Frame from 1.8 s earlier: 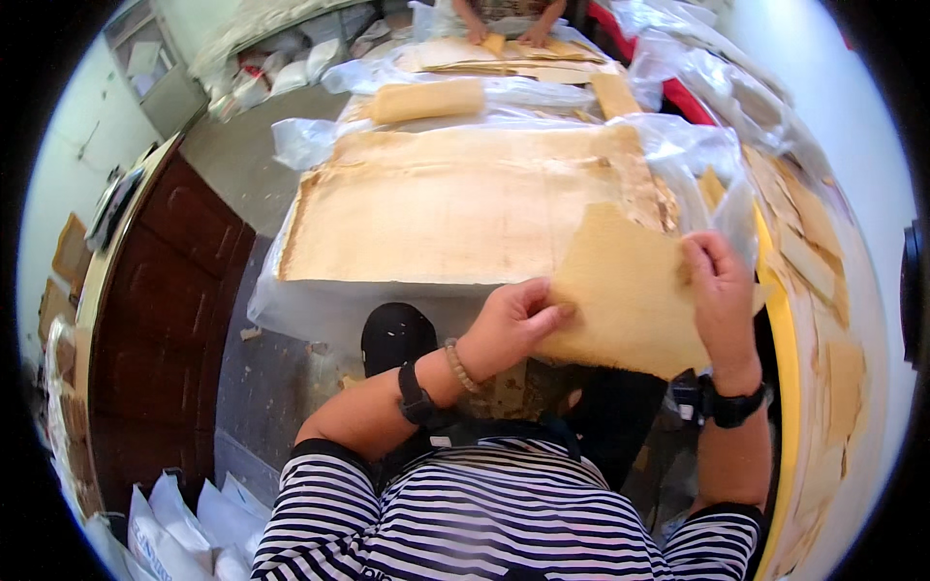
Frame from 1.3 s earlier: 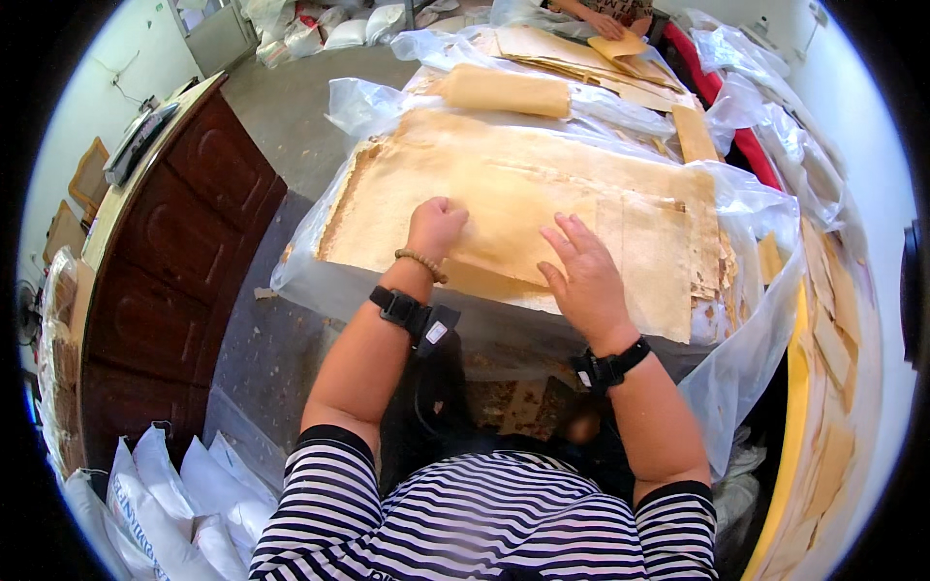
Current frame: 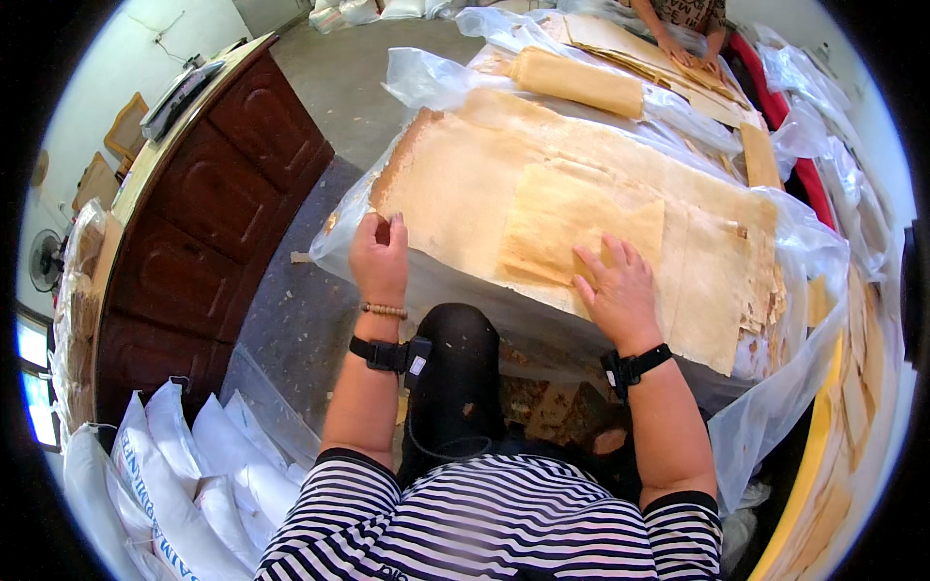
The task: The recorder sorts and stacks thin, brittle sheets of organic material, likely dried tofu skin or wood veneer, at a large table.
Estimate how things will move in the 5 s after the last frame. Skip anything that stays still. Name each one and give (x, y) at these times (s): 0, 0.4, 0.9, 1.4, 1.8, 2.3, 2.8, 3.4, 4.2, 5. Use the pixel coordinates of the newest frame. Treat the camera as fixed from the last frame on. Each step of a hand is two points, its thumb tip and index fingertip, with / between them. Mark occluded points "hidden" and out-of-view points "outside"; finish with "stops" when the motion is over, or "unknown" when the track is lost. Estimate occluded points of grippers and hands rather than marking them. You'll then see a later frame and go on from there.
small golden rectangular sheet: (581, 229) (581, 229) (581, 229) (581, 229) (601, 271) (592, 258) (459, 144) (469, 210) (483, 205) (499, 217)
large tan sheet with brown edge: (557, 229) (556, 232) (560, 233) (577, 244) (583, 252) (577, 251) (584, 255) (593, 260) (582, 262) (579, 259)
left hand: (398, 210)/(390, 224) (412, 210)/(410, 224) (419, 211)/(422, 220) (412, 217)/(412, 221) (398, 223)/(376, 220) (541, 283)/(554, 262) (453, 220)/(455, 198) (472, 287)/(475, 233) (484, 274)/(498, 252) (521, 294)/(535, 268)
right hand: (581, 275)/(582, 243) (581, 274)/(581, 243) (579, 278)/(586, 246) (671, 347)/(649, 354) (727, 363)/(717, 358) (711, 342)/(696, 334) (714, 344)/(703, 333) (723, 345)/(713, 333) (711, 340)/(706, 332) (752, 335)/(738, 319)

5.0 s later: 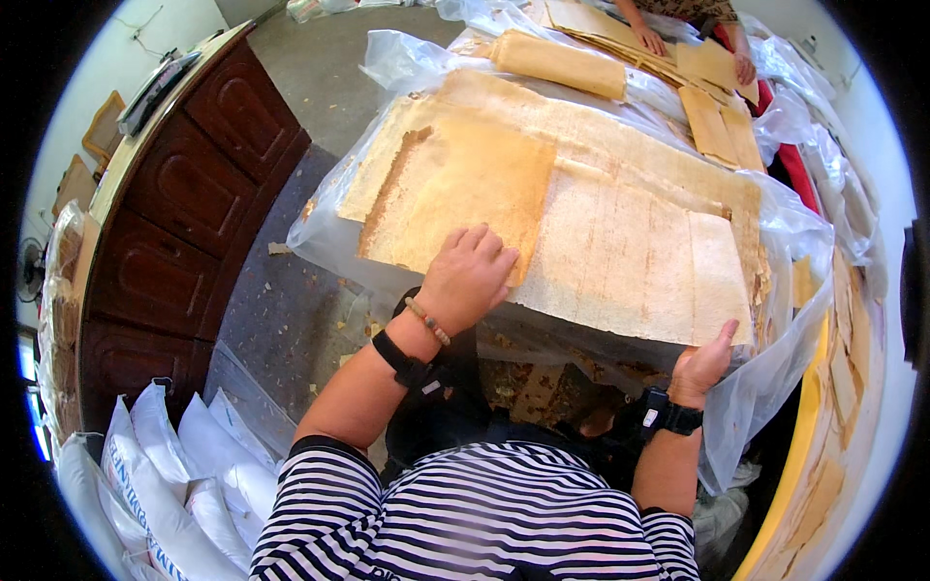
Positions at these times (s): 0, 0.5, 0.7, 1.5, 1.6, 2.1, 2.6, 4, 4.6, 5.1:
small golden rectangular sheet: (477, 196) (480, 156) (470, 167) hidden hidden hidden hidden hidden hidden hidden
large tan sheet with brown edge: (559, 240) (525, 184) (502, 202) (467, 201) (466, 201) (469, 197) (573, 77) (592, 208) (588, 199) (594, 192)
left hand: (502, 275)/(515, 247) (496, 245)/(491, 234) (453, 210)/(454, 178) (384, 195)/(379, 204) (380, 196)/(375, 204) (391, 192)/(388, 198) (487, 12)/(487, 5) (496, 253)/(509, 241) (516, 191)/(507, 190) (566, 252)/(583, 210)
right hand: (738, 314)/(723, 299) (496, 227)/(495, 170) (454, 235)/(446, 186) (509, 236)/(513, 199) (508, 240)/(512, 203) (505, 239)/(511, 201) (660, 145)/(728, 120) (629, 269)/(625, 256) (625, 226)/(642, 229) (590, 257)/(596, 213)

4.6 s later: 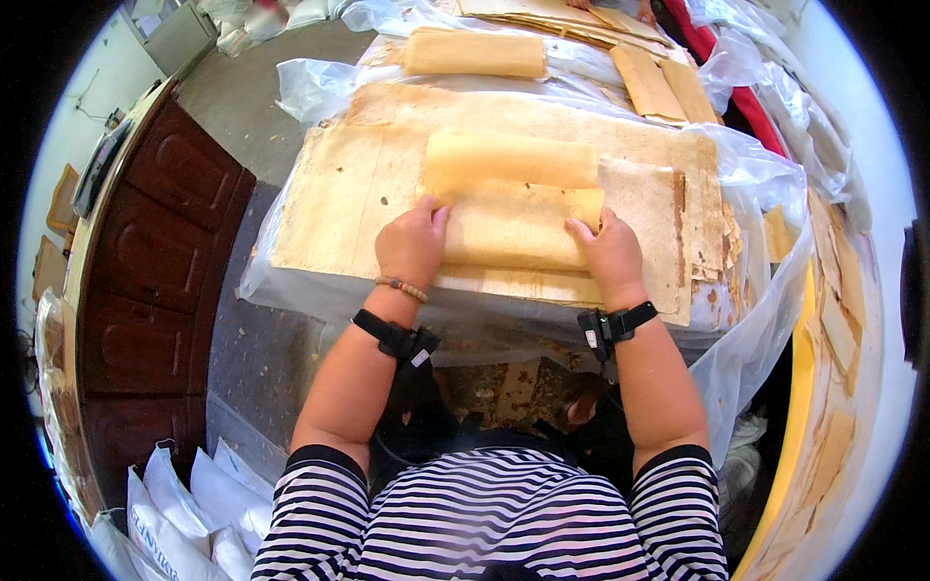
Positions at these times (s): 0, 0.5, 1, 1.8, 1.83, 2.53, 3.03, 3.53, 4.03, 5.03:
large tan sheet with brown edge: (511, 203) (510, 195) (513, 231) (512, 225) (514, 224) (510, 230) (531, 194) (487, 53) (476, 42) (476, 42)
large tan sheet with small holes: (385, 211) (385, 211) (385, 211) (385, 211) (385, 211) (385, 211) (385, 211) (385, 211) (385, 211) (540, 204)
left hand: (444, 205)/(434, 206) (507, 259)/(517, 211) (437, 261)/(446, 252) (458, 196)/(440, 178) (475, 195)/(459, 168) (510, 263)/(495, 192) (478, 194)/(492, 177) (442, 68)/(462, 48) (595, 300)/(609, 252) (639, 281)/(634, 253)
right hand: (568, 217)/(588, 215) (533, 259)/(532, 210) (592, 269)/(588, 259) (576, 199)/(591, 206) (575, 199)/(591, 206) (527, 229)/(538, 191) (637, 220)/(645, 189) (630, 239)/(628, 220) (719, 250)/(706, 248) (665, 274)/(651, 274)

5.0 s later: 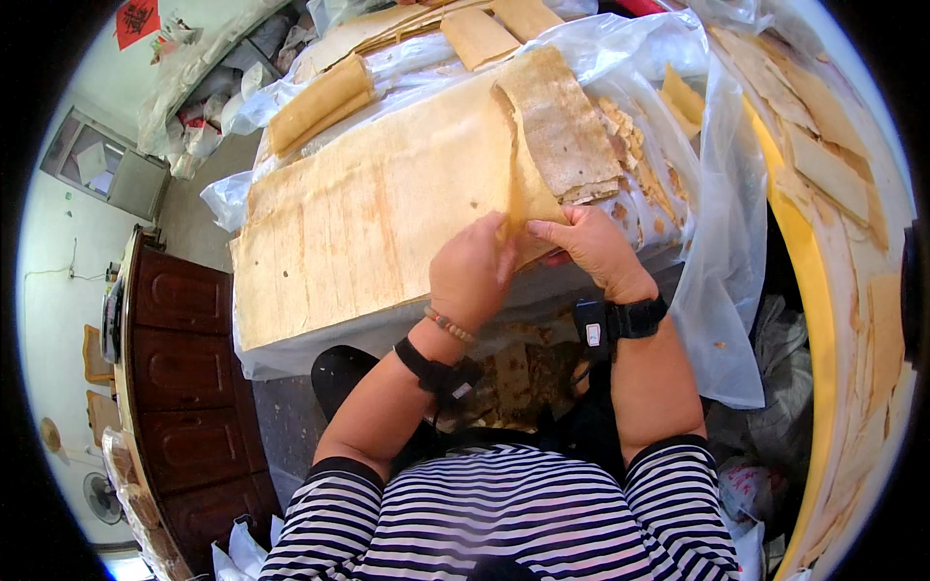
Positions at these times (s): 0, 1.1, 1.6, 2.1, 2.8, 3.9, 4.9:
large tan sheet with small holes: (385, 218) (362, 231) (283, 166) (421, 195) (589, 225) (436, 153) (434, 215)
left hand: (515, 239)/(497, 214) (442, 291)/(423, 260) (320, 235)/(335, 222) (294, 238)/(310, 214) (414, 308)/(427, 327) (252, 282)/(252, 267) (384, 305)/(387, 283)
right hand: (535, 218)/(530, 223) (473, 167)/(469, 184) outside (754, 108)/(731, 91) (833, 65)/(763, 22) (554, 190)/(530, 198) (851, 436)/(853, 429)

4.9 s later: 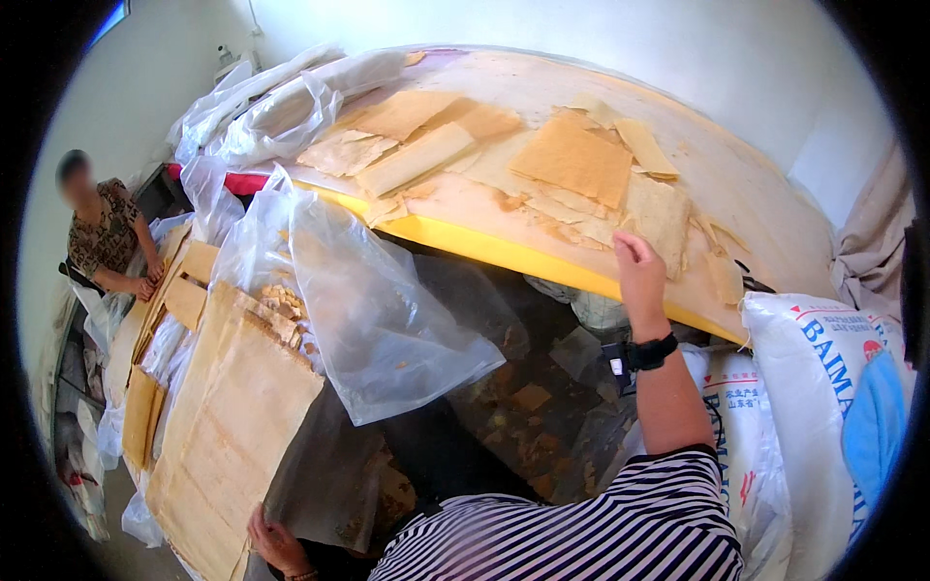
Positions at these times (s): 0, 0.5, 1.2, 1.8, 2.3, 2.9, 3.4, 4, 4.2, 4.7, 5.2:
ragged golden sheet: (403, 113) (403, 113) (403, 113) (403, 113) (400, 113) (313, 102) (235, 279) (255, 491) (237, 481) (242, 480) (235, 474)
left hand: (267, 516)/(255, 502) (339, 498)/(339, 494) (361, 511)/(360, 508) (367, 525)/(367, 521) (367, 519)/(366, 516) (380, 509)/(376, 505) (251, 453)/(223, 416) (200, 524)/(198, 514) (217, 538)/(215, 530) (238, 541)/(237, 533) (177, 495)/(176, 492)
right hand: (617, 239)/(616, 232) (615, 255)/(619, 236) (459, 197)/(451, 193) (392, 132)/(392, 122) (361, 147)/(367, 149) (301, 44)/(311, 35) (187, 182)/(204, 169) (262, 417)/(265, 424) (217, 397)/(219, 400) (229, 401)/(229, 394) (278, 459)/(282, 459)

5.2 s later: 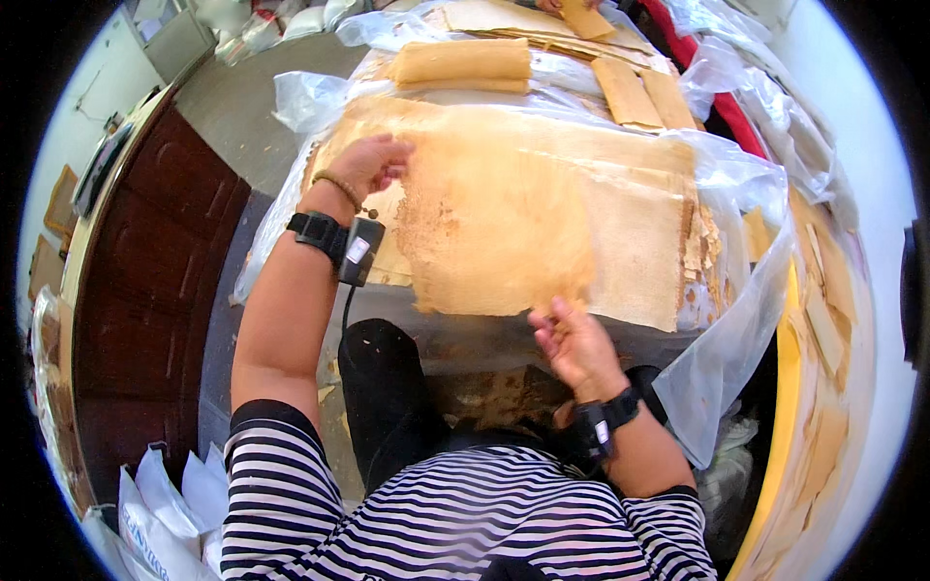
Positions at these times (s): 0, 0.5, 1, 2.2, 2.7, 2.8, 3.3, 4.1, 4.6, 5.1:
large tan sheet with small holes: (618, 232) (618, 232) (618, 232) (624, 242) (617, 245) (617, 239) (576, 194) (622, 237) (609, 238) (599, 238)
left hand: (408, 145)/(399, 136) (419, 166)/(411, 145) (422, 162)/(407, 142) (306, 183)/(315, 173) (337, 191)/(342, 189) (349, 189)/(355, 187) (585, 253)/(609, 225) (515, 209)/(521, 180) (520, 215)/(522, 194) (528, 232)/(531, 204)
right hand: (560, 292)/(556, 292) (551, 300)/(528, 311) (491, 267)/(502, 216) (474, 246)/(484, 209) (479, 247)/(488, 212) (478, 248)/(486, 212) (485, 261)/(494, 225) (487, 229)/(498, 201) (508, 268)/(509, 256) (600, 313)/(597, 309)

